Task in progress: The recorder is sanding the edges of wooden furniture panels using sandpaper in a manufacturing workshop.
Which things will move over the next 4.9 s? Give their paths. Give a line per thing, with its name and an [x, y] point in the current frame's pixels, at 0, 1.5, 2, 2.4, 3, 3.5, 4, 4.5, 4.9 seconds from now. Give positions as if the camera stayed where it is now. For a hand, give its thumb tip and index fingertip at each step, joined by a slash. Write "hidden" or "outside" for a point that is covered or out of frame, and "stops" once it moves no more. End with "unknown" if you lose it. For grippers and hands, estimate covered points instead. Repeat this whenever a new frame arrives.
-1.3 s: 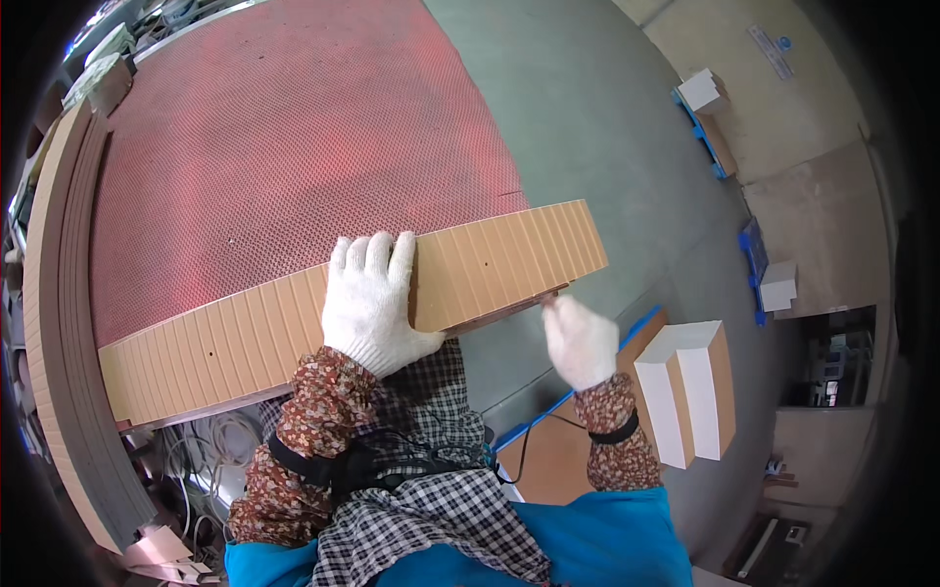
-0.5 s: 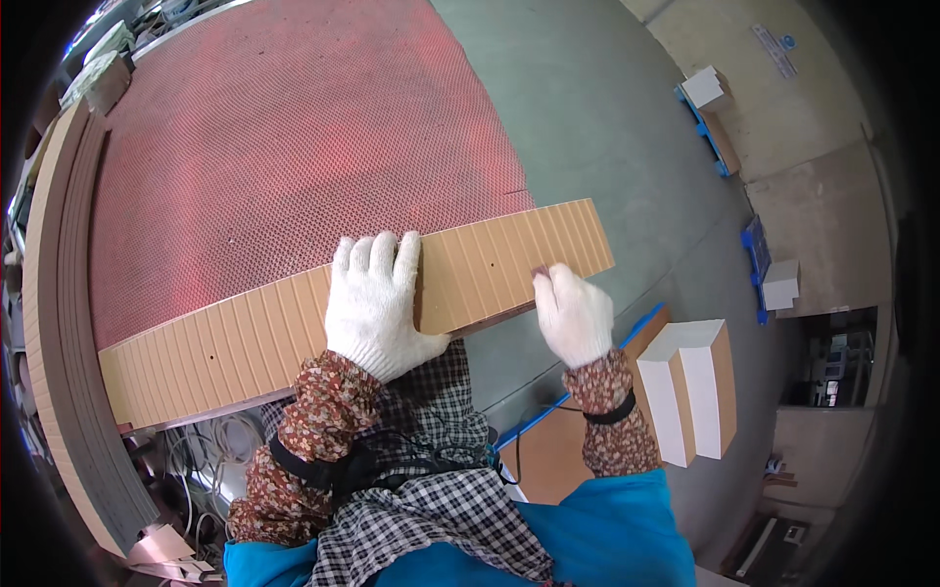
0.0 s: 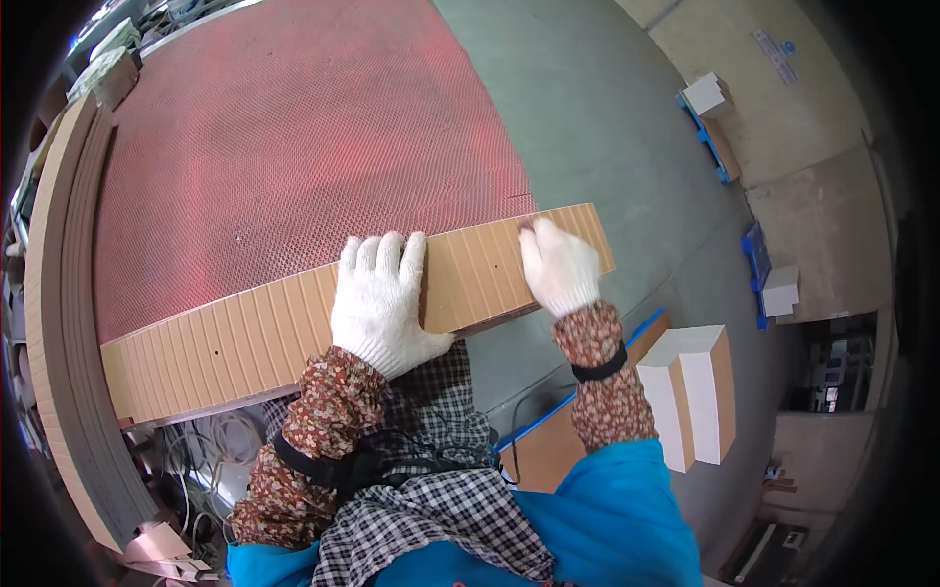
small folded reddish-brown sandpaper: [526, 226] [536, 302] [520, 243] [518, 236] [508, 204] [539, 305] [527, 307] [500, 214] [519, 275]
right hand: [526, 232]/[537, 241] [535, 310]/[544, 316] [519, 248]/[532, 258] [517, 241]/[529, 250] [506, 209]/[522, 220] [535, 312]/[547, 318] [527, 315]/[537, 321] [497, 217]/[515, 228] [517, 279]/[528, 284]

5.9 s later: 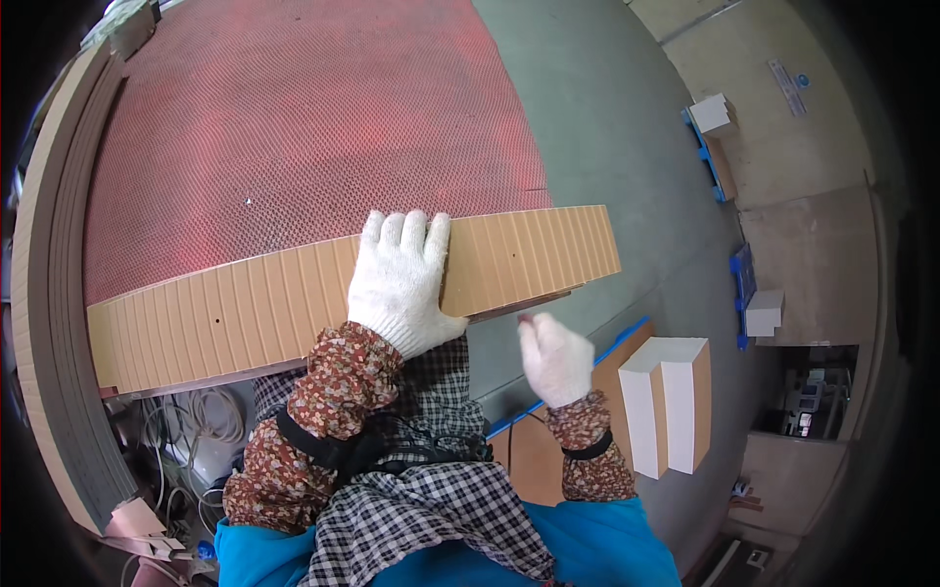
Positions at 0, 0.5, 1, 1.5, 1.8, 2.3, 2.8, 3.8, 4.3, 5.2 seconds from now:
small folded reddish-brown sandpaper: [526, 318] [529, 305] [506, 211] [524, 288] [510, 225] [522, 278] [518, 306] [503, 249] [491, 198] [499, 307]
right hand: [530, 320]/[538, 326] [527, 311]/[537, 319] [505, 214]/[520, 227] [522, 291]/[534, 300] [510, 230]/[524, 241] [518, 283]/[530, 289] [520, 313]/[527, 321] [504, 254]/[517, 264] [491, 205]/[505, 213] [500, 316]/[513, 327]

